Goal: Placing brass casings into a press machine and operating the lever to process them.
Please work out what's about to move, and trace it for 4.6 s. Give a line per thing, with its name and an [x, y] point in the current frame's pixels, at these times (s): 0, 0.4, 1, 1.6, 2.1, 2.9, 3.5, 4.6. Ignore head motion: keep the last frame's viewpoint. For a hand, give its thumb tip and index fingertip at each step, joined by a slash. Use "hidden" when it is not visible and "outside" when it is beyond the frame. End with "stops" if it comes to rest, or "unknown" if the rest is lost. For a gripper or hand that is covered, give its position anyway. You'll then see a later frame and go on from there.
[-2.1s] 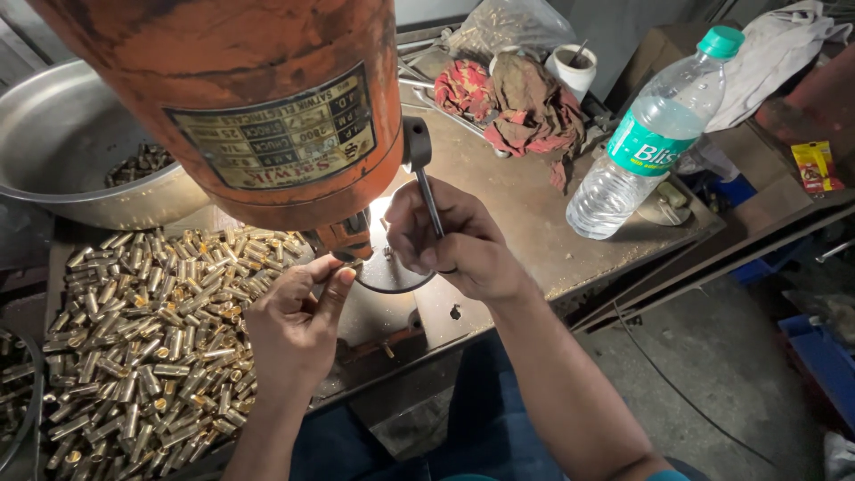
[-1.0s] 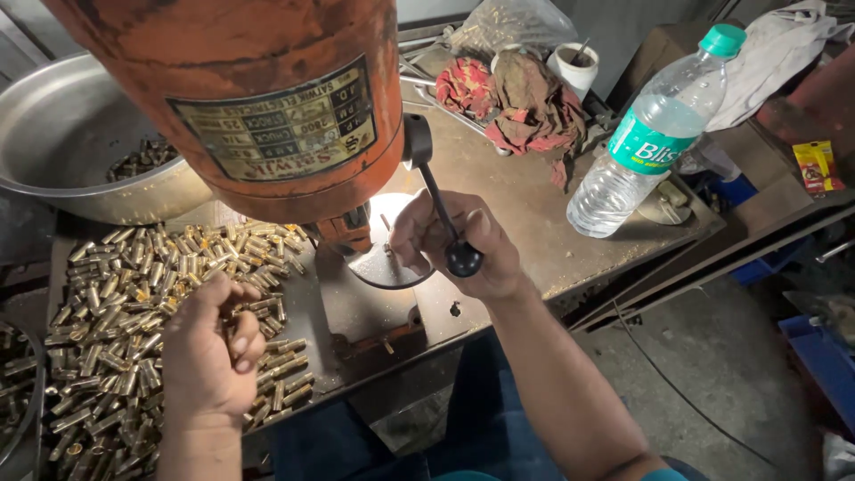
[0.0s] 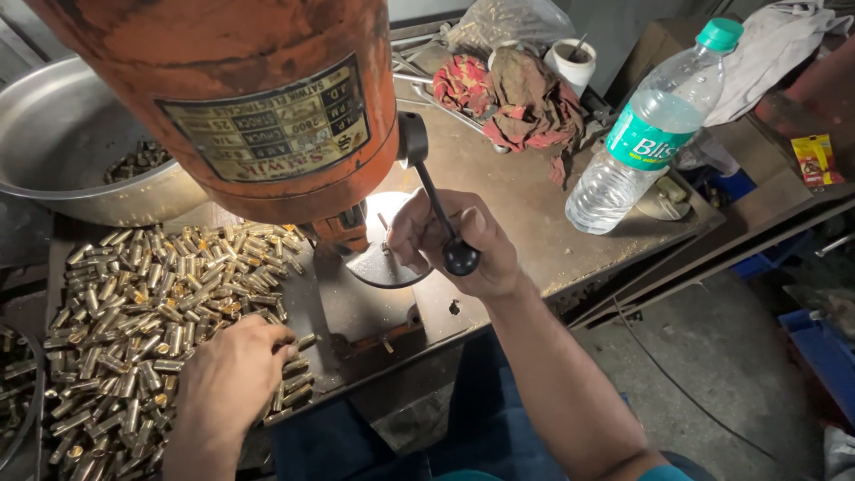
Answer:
brass casing: [303, 342] [319, 349] [302, 318] [318, 277] [322, 268] [322, 266] [342, 261] [348, 263]
left hand: [293, 351]/[288, 342] [317, 355]/[311, 343] [301, 320]/[298, 313] [311, 278]/[310, 268] [321, 283]/[313, 263] [322, 281]/[312, 256] [340, 270]/[329, 253] [346, 271]/[335, 258]
right hand: [485, 217]/[401, 239] [488, 215]/[401, 236] [490, 218]/[401, 239] [511, 235]/[401, 244] [506, 238]/[399, 244] [508, 231]/[415, 234] [497, 262]/[421, 225] [442, 243]/[424, 216]

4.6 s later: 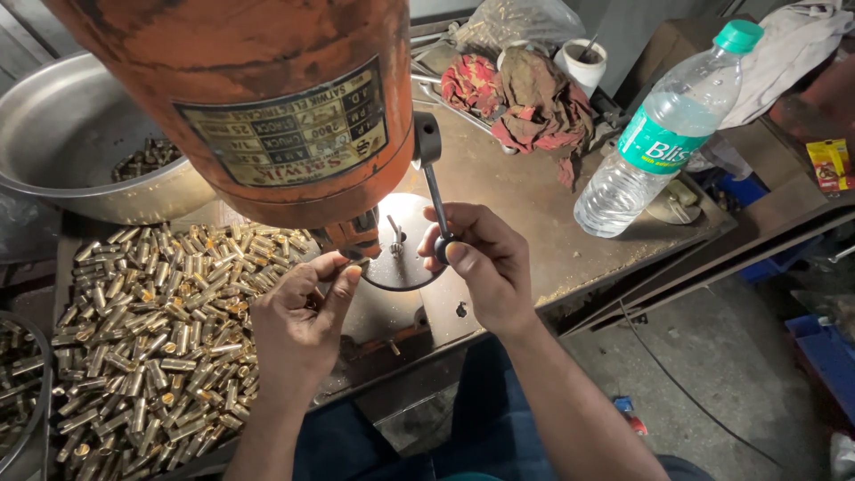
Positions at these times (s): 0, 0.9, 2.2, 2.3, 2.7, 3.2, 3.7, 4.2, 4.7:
brass casing: hidden hidden hidden hidden [313, 287] [340, 259] [358, 261] stops
left hand: [355, 271]/[343, 257] [291, 279]/[301, 280] [335, 349]/[317, 329] [344, 364]/[326, 323] [319, 304]/[314, 273] [339, 269]/[332, 251] [357, 269]/[344, 253] stops
right hand: [453, 245]/[435, 217] [507, 277]/[427, 231] [506, 279]/[432, 230] [508, 278]/[431, 231] [507, 280]/[429, 233] [519, 283]/[429, 229] [475, 261]/[437, 216] [458, 254]/[434, 221] [452, 250]/[432, 220]

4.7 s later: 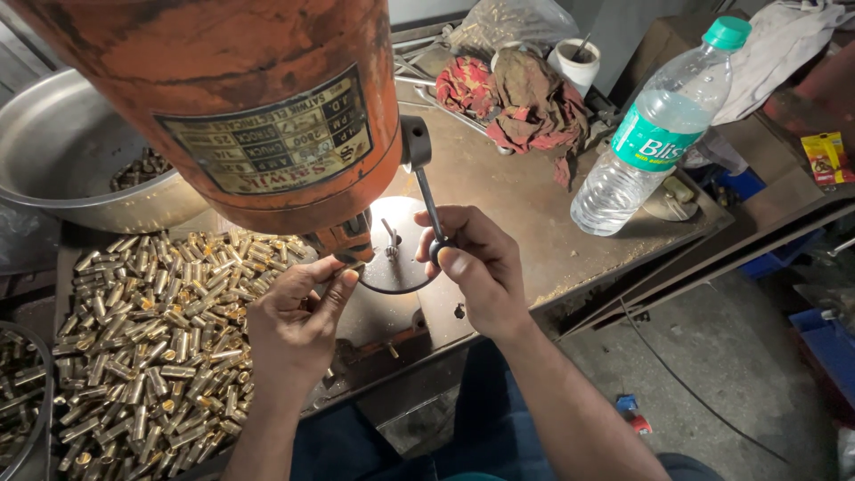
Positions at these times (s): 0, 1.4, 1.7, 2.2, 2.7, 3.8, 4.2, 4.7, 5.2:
brass casing: hidden [302, 331] [296, 320] [331, 273] [350, 264] [352, 266] [347, 266] hidden hidden
left hand: [352, 275]/[338, 259] [302, 346]/[293, 335] [302, 330]/[292, 329] [330, 286]/[320, 266] [350, 271]/[335, 259] [351, 274]/[337, 259] [348, 275]/[337, 259] [243, 266]/[253, 272] [318, 327]/[294, 313]
right hand: [445, 251]/[425, 221] [498, 274]/[423, 232] [500, 275]/[421, 235] [497, 280]/[420, 232] [489, 278]/[422, 233] [442, 254]/[422, 231] [493, 280]/[421, 237] stops

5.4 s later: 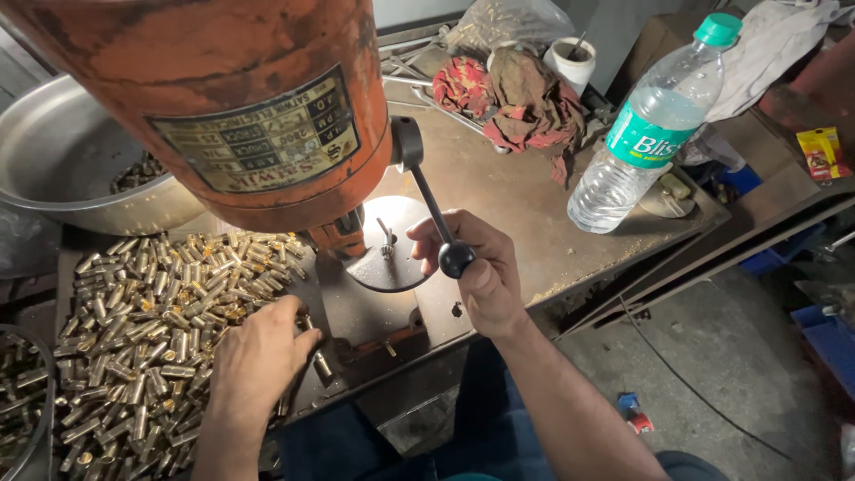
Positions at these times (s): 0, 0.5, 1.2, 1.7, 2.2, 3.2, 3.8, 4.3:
brass casing: [306, 322] [318, 271] [348, 265] [349, 266] [350, 269] hidden hidden hidden
left hand: [318, 337]/[294, 319] [313, 278]/[305, 262] [345, 273]/[333, 261] [348, 274]/[335, 262] [347, 275]/[336, 262] [233, 279]/[250, 287] [101, 118]/[101, 126] [245, 248]/[236, 226]
right hand: [488, 281]/[416, 236] [489, 278]/[417, 236] [473, 270]/[420, 229] [444, 261]/[423, 230] [436, 253]/[421, 226] [489, 281]/[418, 229] stops

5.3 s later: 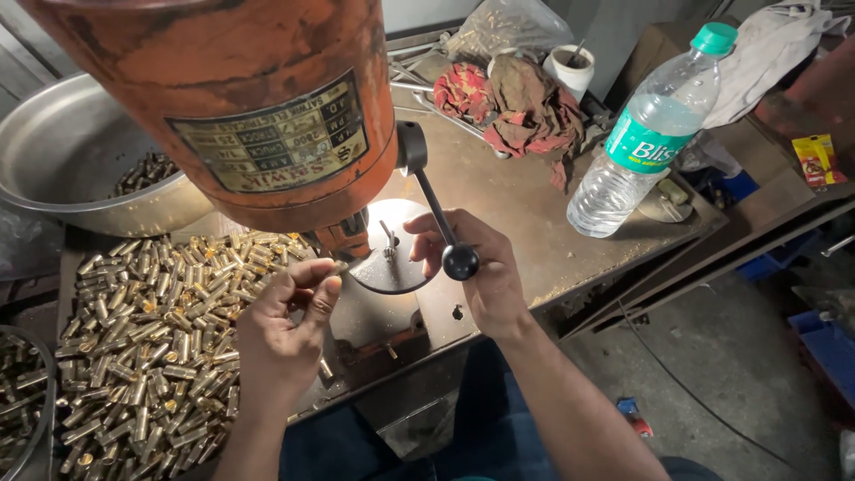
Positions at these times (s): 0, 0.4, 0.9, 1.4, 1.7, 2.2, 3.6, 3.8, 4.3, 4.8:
brass casing: [325, 369] [325, 369] [325, 369] [325, 369] [325, 369] [325, 369] [346, 267] stops
left hand: [336, 282]/[330, 268] [345, 275]/[334, 265] [346, 276]/[335, 266] [346, 278]/[335, 268] [347, 282]/[339, 270] [302, 306]/[300, 302] [345, 277]/[335, 263] stops
right hand: [508, 275]/[414, 230] [487, 273]/[413, 231] [439, 260]/[418, 234] [435, 256]/[416, 233] [492, 281]/[418, 239] [491, 275]/[418, 232] [456, 264]/[418, 234] [441, 260]/[418, 235] [436, 258]/[418, 237] [492, 284]/[415, 232]

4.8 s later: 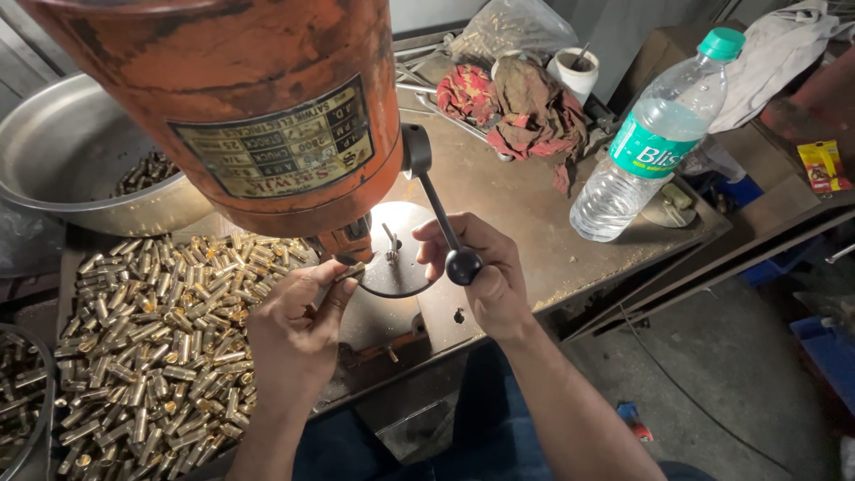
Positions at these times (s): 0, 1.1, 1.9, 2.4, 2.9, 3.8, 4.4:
brass casing: hidden hidden [311, 294] [352, 265] [353, 269] [347, 271] hidden
left hand: [350, 281]/[344, 265] [278, 325]/[274, 321] [321, 295]/[304, 292] [349, 272]/[339, 264] [348, 274]/[336, 263] [345, 278]/[338, 263] [287, 299]/[270, 290]
right hand: [501, 289]/[423, 234] [498, 282]/[422, 230] [499, 280]/[423, 233] [495, 279]/[424, 232] [448, 264]/[427, 232] [498, 287]/[424, 236] [495, 285]/[422, 235]

